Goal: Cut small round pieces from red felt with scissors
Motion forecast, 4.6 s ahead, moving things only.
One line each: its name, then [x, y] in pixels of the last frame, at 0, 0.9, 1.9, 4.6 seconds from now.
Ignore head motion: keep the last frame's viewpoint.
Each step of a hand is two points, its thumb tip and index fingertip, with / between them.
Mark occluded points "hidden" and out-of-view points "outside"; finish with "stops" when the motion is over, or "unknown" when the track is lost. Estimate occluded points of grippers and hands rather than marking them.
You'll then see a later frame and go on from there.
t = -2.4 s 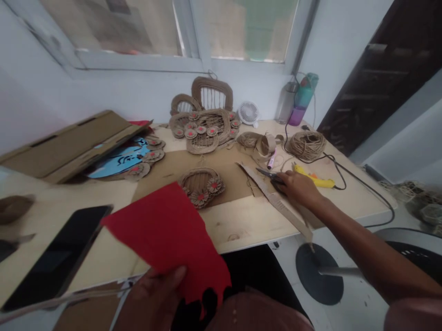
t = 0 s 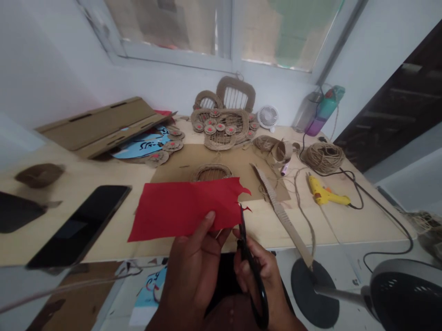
red felt sheet: [188, 209] [185, 220] [187, 228] hidden
black scissors: [249, 257] [247, 273] [245, 282] [261, 273]
left hand: [218, 210]/[211, 206] [219, 224]/[205, 222] [222, 231]/[210, 229] unknown
right hand: [242, 261]/[229, 231] [232, 278]/[223, 259] [227, 289]/[223, 266] [253, 267]/[234, 243]

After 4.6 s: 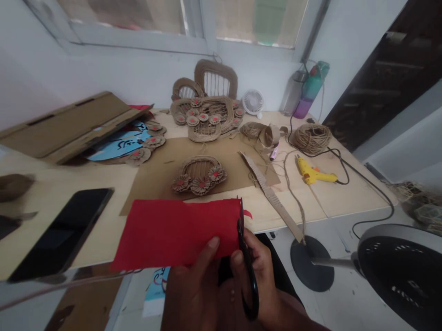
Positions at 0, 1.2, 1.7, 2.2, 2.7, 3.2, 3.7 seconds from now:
red felt sheet: hidden [173, 221] [169, 214] [168, 203] [171, 198] [182, 206] [183, 213]
black scissors: [245, 254] [244, 261] [242, 265] [240, 266] [237, 268] [233, 268] [230, 274]
right hand: [236, 250]/[219, 229] [233, 259]/[223, 235] [230, 265]/[218, 246] [223, 269]/[217, 251] [219, 276]/[214, 254] [215, 277]/[212, 257] [212, 279]/[209, 261]

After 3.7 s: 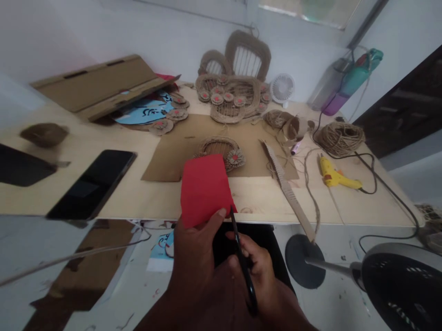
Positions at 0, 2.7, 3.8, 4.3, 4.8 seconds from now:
red felt sheet: [205, 189] [185, 192] [193, 198] [197, 198] [201, 200]
black scissors: [242, 257] [249, 276] hidden [207, 268] [209, 262]
left hand: [226, 209]/[219, 212] [185, 231]/[179, 219] [169, 223]/[162, 214] [175, 223]/[167, 212] [185, 226]/[178, 217]
right hand: [225, 258]/[221, 240] [247, 312]/[230, 264] unknown

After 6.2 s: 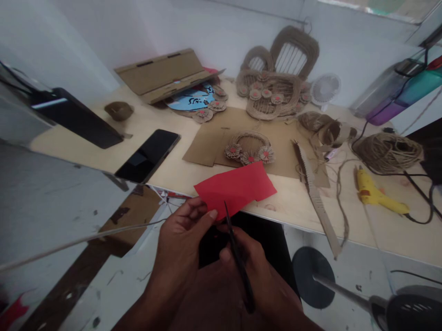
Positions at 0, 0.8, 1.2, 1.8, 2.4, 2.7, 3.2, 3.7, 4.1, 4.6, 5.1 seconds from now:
red felt sheet: [234, 188] [236, 189] [237, 188] [238, 189] [237, 188] [238, 188] [245, 195] [248, 202] [246, 202] [247, 202] [249, 214]
black scissors: [235, 250] [240, 252] [239, 255] [238, 252] [239, 252] [239, 254] [236, 257] [233, 259] stops
left hand: [220, 209]/[211, 200] [228, 208]/[216, 206] [229, 208]/[217, 208] [229, 208]/[216, 208] [230, 207]/[217, 208] [228, 209]/[215, 206] [224, 207]/[211, 198] [218, 205]/[208, 197] [220, 216]/[214, 216] [218, 213]/[211, 217] [217, 212]/[210, 217]
right hand: [217, 251]/[214, 230] [224, 250]/[220, 221] [223, 251]/[221, 222] [219, 249]/[219, 220] [226, 252]/[220, 221] [223, 247]/[212, 222] [221, 254]/[211, 230] [213, 260]/[206, 236] stops

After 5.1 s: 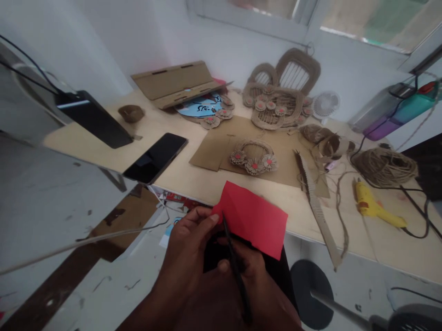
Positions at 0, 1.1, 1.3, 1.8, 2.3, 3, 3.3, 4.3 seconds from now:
black scissors: [234, 262] [233, 257] [234, 257] [239, 255] [244, 254] [250, 249] stops
left hand: [223, 216]/[216, 220] [227, 210]/[219, 212] [229, 210]/[221, 212] [228, 210]/[218, 213] [231, 206]/[225, 210] [238, 208]/[230, 212] stops

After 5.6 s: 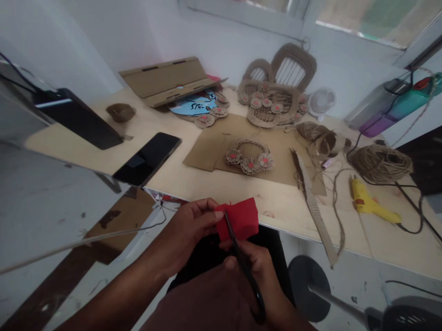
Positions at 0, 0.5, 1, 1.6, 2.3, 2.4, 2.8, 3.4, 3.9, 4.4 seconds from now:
red felt sheet: [239, 220] [236, 218] [241, 222] [237, 227] [239, 230] [238, 230] [235, 236] [221, 254] [235, 243] [246, 226]
black scissors: [240, 257] [241, 256] [242, 255] [245, 253] [247, 253] [247, 254] [248, 257] [250, 263] [278, 243] [290, 223]
small round red felt piece: hidden hidden hidden hidden hidden hidden hidden [223, 221] [222, 226] [225, 200]
left hand: [228, 214]/[219, 218] [227, 209]/[216, 212] [231, 216]/[222, 219] [231, 221]/[225, 222] [230, 223]/[224, 223] [231, 224]/[223, 222] [232, 224]/[222, 222] [226, 234]/[222, 230] [227, 236]/[218, 235] [235, 206]/[224, 207]

